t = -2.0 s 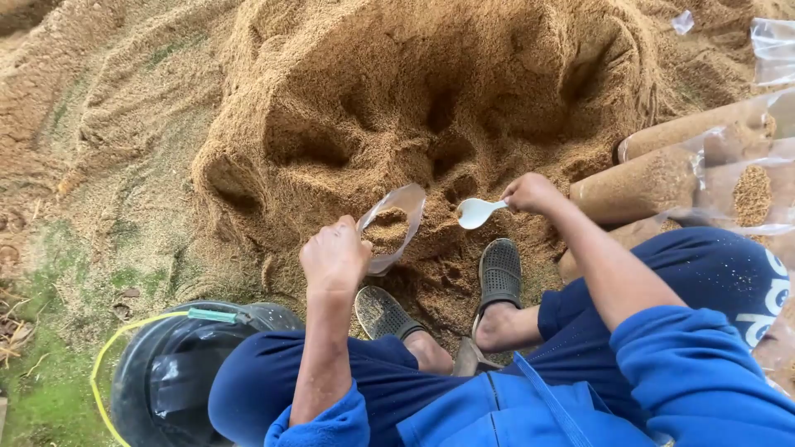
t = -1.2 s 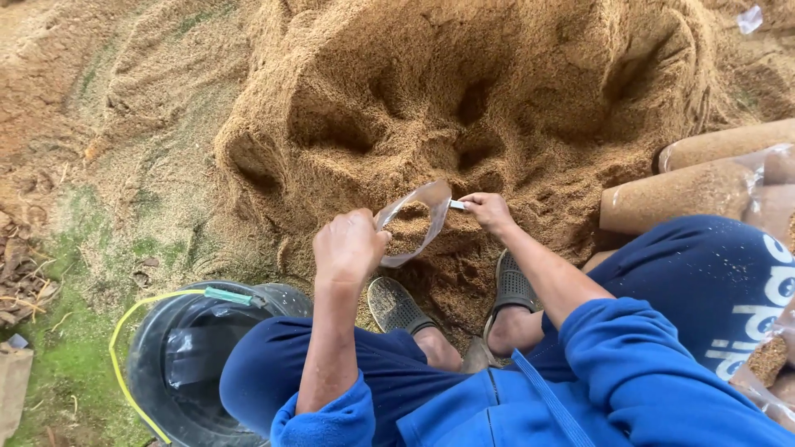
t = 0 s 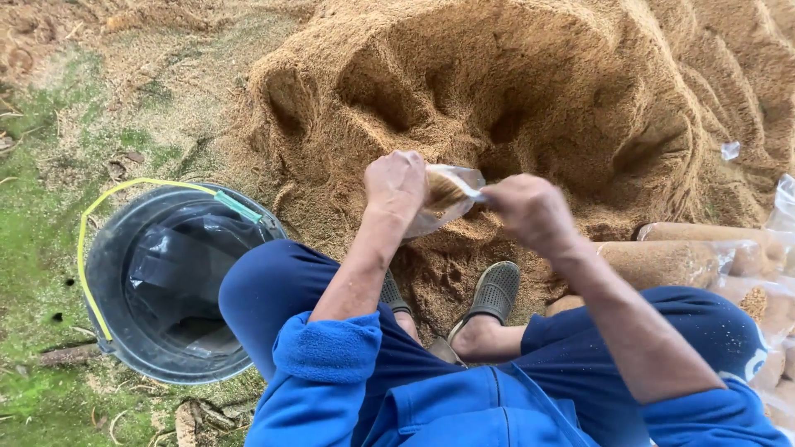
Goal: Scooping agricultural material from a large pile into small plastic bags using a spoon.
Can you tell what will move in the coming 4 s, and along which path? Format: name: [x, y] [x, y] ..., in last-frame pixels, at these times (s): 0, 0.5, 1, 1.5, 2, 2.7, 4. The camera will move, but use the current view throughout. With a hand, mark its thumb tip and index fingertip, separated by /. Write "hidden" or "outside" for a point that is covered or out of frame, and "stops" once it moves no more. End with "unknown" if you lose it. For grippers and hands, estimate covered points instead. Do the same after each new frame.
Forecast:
white plastic spoon: [461, 184] [429, 225] [452, 206] [524, 206] [471, 228] [476, 194] [467, 171]
left hand: [413, 169]/[410, 182] [405, 170]/[410, 182] [403, 168]/[406, 180] [394, 175]/[391, 185] [412, 176]/[393, 180] [420, 182]/[411, 178] [422, 172]/[415, 178]
right hand: [491, 196]/[481, 193] [457, 220]/[451, 227] [484, 203]/[476, 206] [557, 208]/[556, 202] [486, 230]/[487, 226] [487, 202]/[486, 194] [505, 178]/[501, 184]

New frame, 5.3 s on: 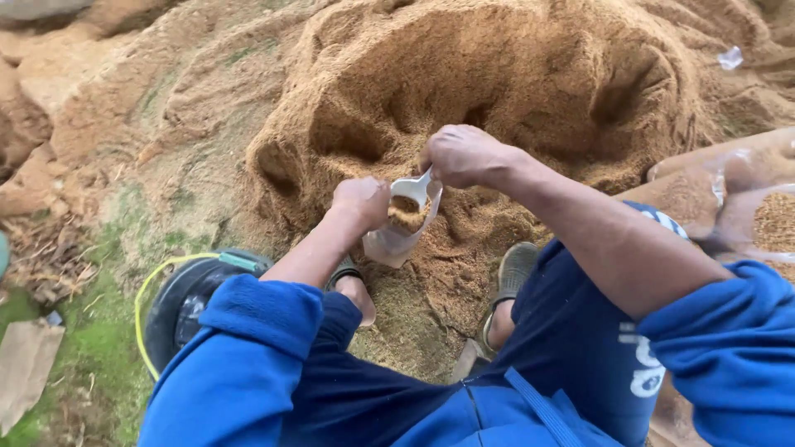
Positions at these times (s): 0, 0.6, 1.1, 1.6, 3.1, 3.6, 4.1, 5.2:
white plastic spoon: [415, 189] [418, 177] [457, 137] [454, 186] [366, 254] [383, 247] [398, 239] [450, 290]
clear plastic bag of sawdust: [402, 221] [396, 224] [382, 227] [360, 218] [412, 157] [413, 167] [406, 148] [400, 185]
left hand: [379, 202]/[374, 206] [372, 186]/[370, 186] [345, 209]/[340, 212] [321, 207]/[316, 214] [374, 138]/[375, 152] [378, 141]/[380, 157] [366, 126]/[370, 140] [367, 159]/[373, 170]
right hand: [439, 172]/[424, 178] [454, 163]/[444, 164] [494, 143]/[492, 141] [473, 205]/[469, 199] [391, 248]/[401, 257] [403, 206]/[397, 204] [424, 235]/[433, 246] [458, 264]/[467, 267]

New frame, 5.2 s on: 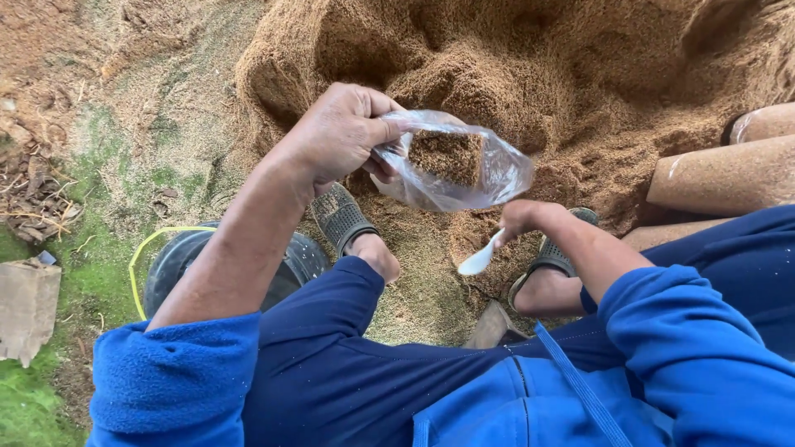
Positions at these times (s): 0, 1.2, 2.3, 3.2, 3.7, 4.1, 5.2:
white plastic spoon: [481, 257] [461, 147] [512, 121] [495, 112] [498, 93] [449, 159] [506, 151]
clear plastic bag of sawdust: [451, 160] [456, 207] [448, 189] [443, 178] [438, 188] [441, 185] [443, 180]
left hand: [408, 122]/[414, 137] [423, 173]/[427, 179] [410, 192]/[410, 195] [412, 184]/[397, 174] [403, 190]/[396, 206] [411, 180]/[406, 205] [403, 189]/[401, 207]
right hand: [493, 229]/[501, 232] [486, 159]/[498, 167] [522, 130]/[523, 133] [516, 130]/[513, 137] [541, 103]/[535, 111] [509, 165]/[505, 168] [507, 157]/[503, 153]

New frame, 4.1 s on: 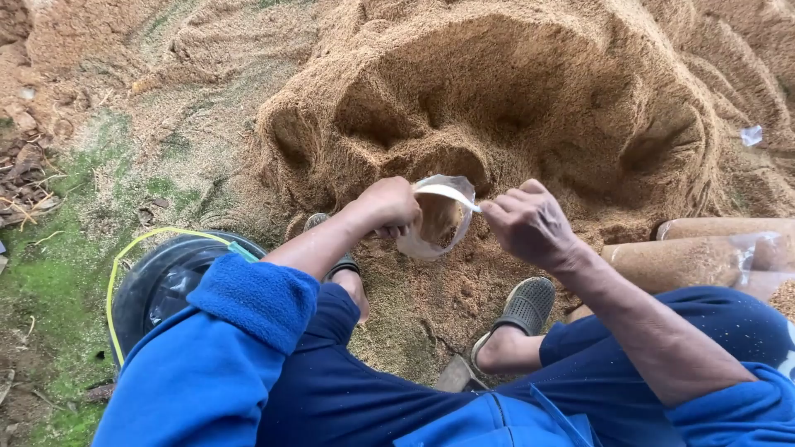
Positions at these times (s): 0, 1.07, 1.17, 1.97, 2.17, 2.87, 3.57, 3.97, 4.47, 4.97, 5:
white plastic spoon: [452, 194] [481, 211] [484, 211] [490, 154] [458, 181] [471, 185] [517, 200] [483, 211] [498, 148] [469, 176] [469, 173]
right hand: [499, 206]/[495, 208] [482, 215]/[478, 212] [486, 216]/[482, 210] [523, 175]/[516, 167] [505, 195]/[492, 193] [514, 184]/[510, 185] [519, 217]/[516, 209] [485, 219]/[485, 213] [529, 173]/[523, 163] [509, 202]/[506, 198] [510, 200]/[507, 196]

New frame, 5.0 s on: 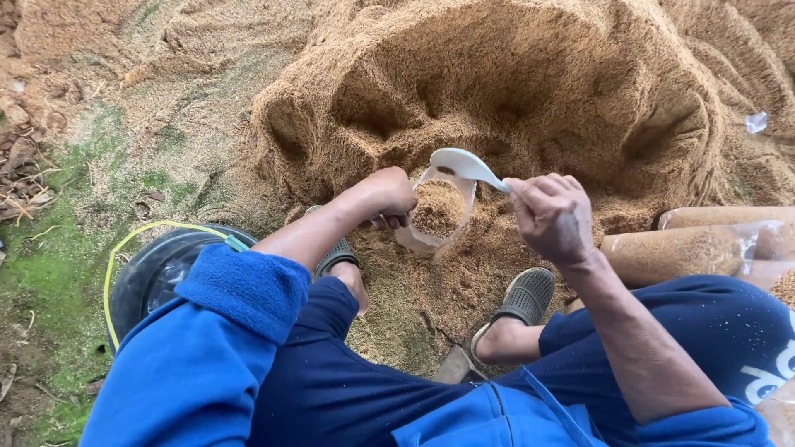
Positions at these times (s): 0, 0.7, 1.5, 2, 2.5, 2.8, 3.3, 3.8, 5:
white plastic spoon: [470, 166] [517, 152] [481, 214] [501, 154] [468, 167] [452, 195] [470, 176] [540, 222] [503, 164]
right hand: [511, 193]/[509, 190] [543, 177]/[539, 173] [488, 228]/[485, 221] [524, 178]/[520, 168] [513, 193]/[508, 189] [497, 210]/[494, 210] [516, 198]/[516, 195] [544, 247]/[538, 237] [522, 199]/[517, 185]

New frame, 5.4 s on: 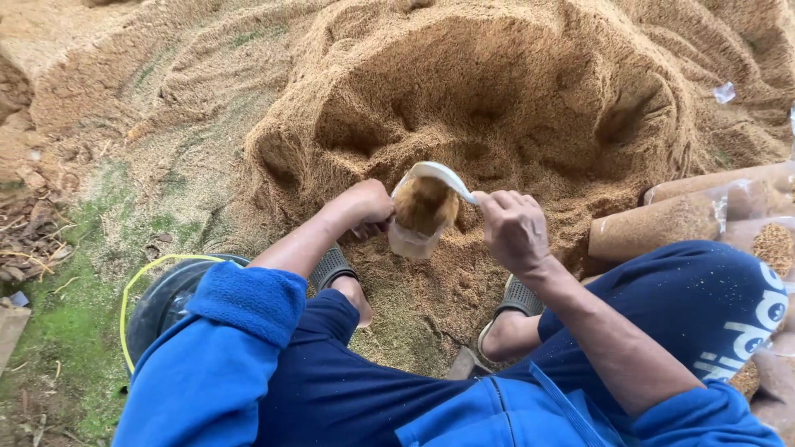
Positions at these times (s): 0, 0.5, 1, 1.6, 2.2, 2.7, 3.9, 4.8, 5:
white plastic spoon: [443, 176] [416, 176] [432, 151] [435, 155] [425, 91] [688, 56] [770, 95] [694, 117] [710, 98]
clear plastic bag of sawdust: [420, 217] [421, 214] [423, 210] [433, 211] [426, 168] [605, 107] [715, 150] [667, 162] [673, 156]
left hand: [386, 211]/[381, 227] [389, 211]/[386, 229] [389, 206]/[383, 230] [403, 203]/[389, 214] [382, 161]/[379, 177] [569, 90]/[573, 112] [683, 139]/[666, 151] [651, 156]/[632, 159] [657, 145]/[642, 155]
right hand: [488, 202]/[482, 203] [444, 195]/[448, 196] [449, 188]/[448, 196] [460, 183]/[463, 187] [451, 136]/[454, 144] [666, 69]/[656, 67] [753, 154]/[747, 158] [702, 164]/[699, 175] [719, 147]/[710, 155]

